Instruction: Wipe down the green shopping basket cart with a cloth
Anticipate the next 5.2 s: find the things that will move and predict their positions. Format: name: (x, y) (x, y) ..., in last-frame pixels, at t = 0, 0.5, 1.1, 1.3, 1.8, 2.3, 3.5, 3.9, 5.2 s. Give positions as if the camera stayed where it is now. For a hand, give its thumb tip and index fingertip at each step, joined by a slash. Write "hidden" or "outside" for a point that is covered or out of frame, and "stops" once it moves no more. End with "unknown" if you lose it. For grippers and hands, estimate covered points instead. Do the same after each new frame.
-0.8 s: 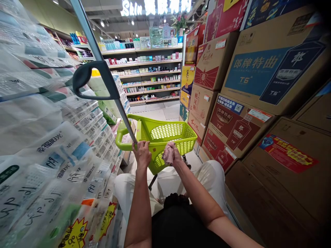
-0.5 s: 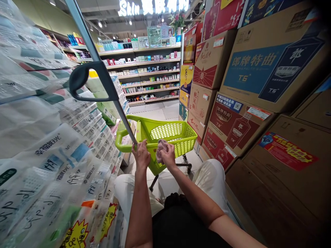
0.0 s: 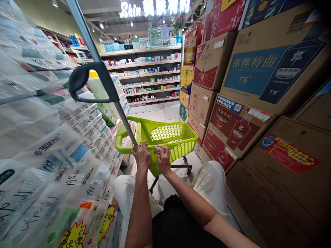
pink cloth: (159, 151) (162, 148) (180, 144) (177, 144) (191, 143) (190, 148) (184, 153) (185, 149) hidden
left hand: (145, 153)/(148, 142) (154, 146)/(156, 142) (157, 143)/(157, 146) (157, 142)/(157, 146) (157, 142)/(157, 145) (164, 141)/(163, 143) (167, 144)/(165, 144) (167, 144)/(165, 144) (154, 148)/(158, 144)
right hand: (160, 154)/(157, 147) (163, 152)/(160, 146) (179, 147)/(177, 143) (180, 147)/(177, 143) (191, 146)/(190, 140) (191, 145)/(193, 140) (184, 148)/(187, 144) (183, 150)/(188, 144) unknown

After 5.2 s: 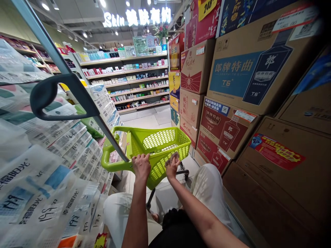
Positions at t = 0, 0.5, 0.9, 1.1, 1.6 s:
green shopping basket cart: (149, 149) (148, 150) (151, 154) (154, 155) (155, 152)

